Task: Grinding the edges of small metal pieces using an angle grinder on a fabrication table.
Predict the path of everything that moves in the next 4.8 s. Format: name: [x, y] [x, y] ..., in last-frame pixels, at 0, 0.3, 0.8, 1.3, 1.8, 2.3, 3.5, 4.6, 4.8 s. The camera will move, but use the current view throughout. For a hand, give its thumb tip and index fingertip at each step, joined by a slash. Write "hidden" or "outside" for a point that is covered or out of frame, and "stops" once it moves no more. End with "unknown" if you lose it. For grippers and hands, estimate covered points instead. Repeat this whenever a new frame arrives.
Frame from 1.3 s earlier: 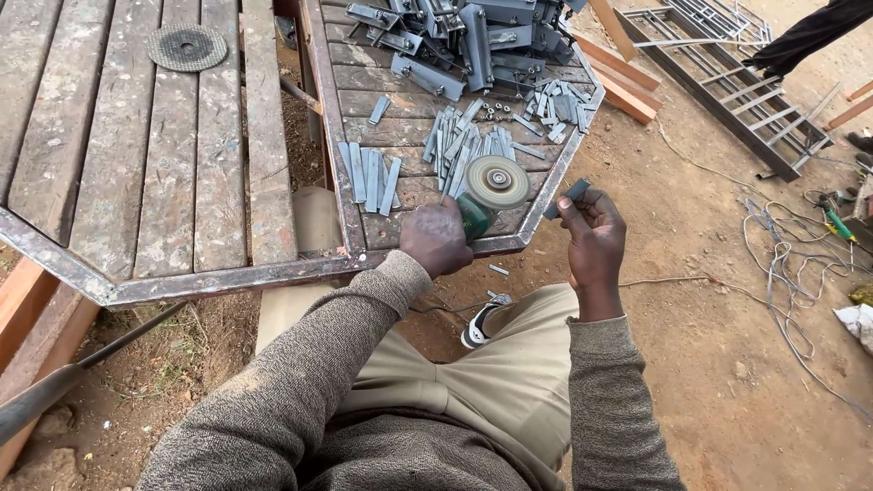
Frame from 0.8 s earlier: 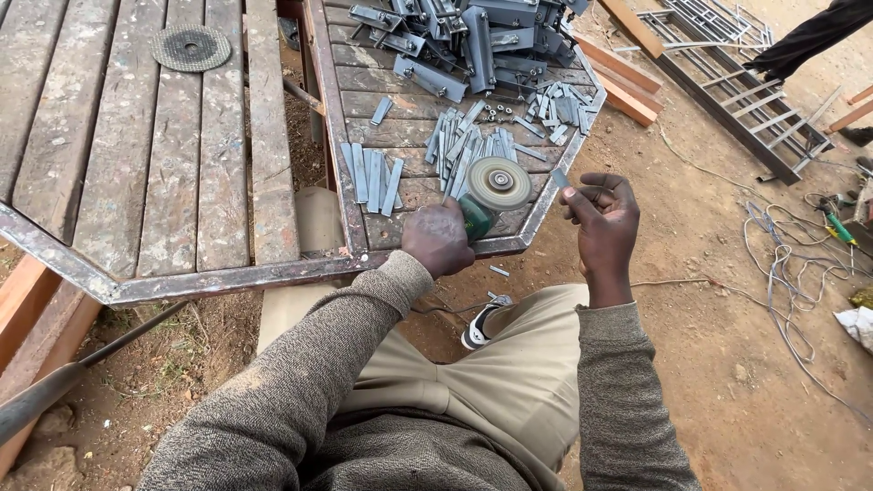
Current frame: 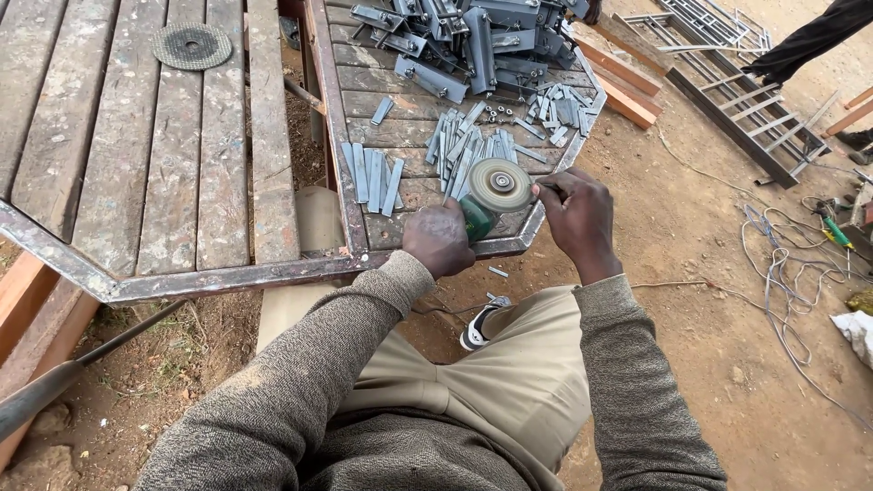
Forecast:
small flat metal strip: [543, 188] [546, 191] [545, 185] [545, 191] [548, 182] [561, 159] [530, 204] [552, 196] [550, 197]
right hand: [535, 186]/[536, 182] [530, 190]/[536, 201] [553, 172]/[556, 188] [547, 178]/[553, 192] [544, 173]/[543, 187] [557, 175]/[557, 163] [530, 201]/[533, 211] [558, 191]/[568, 199] [554, 191]/[565, 200]

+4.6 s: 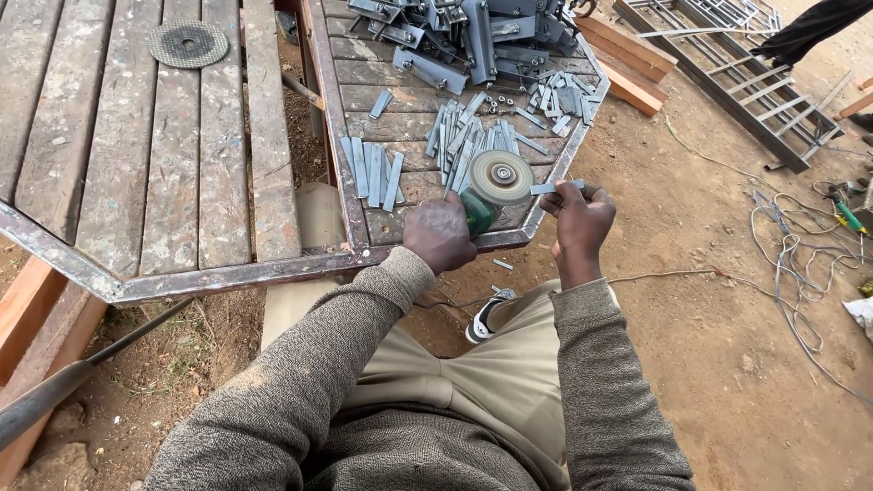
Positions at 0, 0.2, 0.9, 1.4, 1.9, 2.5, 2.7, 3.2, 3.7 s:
small flat metal strip: [555, 187] [553, 188] [564, 199] [559, 196] [556, 185] [534, 198] [537, 201] [545, 201] [544, 203]
right hand: [561, 181]/[571, 190] [557, 182]/[568, 190] [565, 193]/[572, 201] [563, 190]/[569, 200] [571, 188]/[563, 187] [542, 201]/[537, 194] [545, 198]/[536, 193] [541, 203]/[542, 200] [552, 206]/[545, 213]

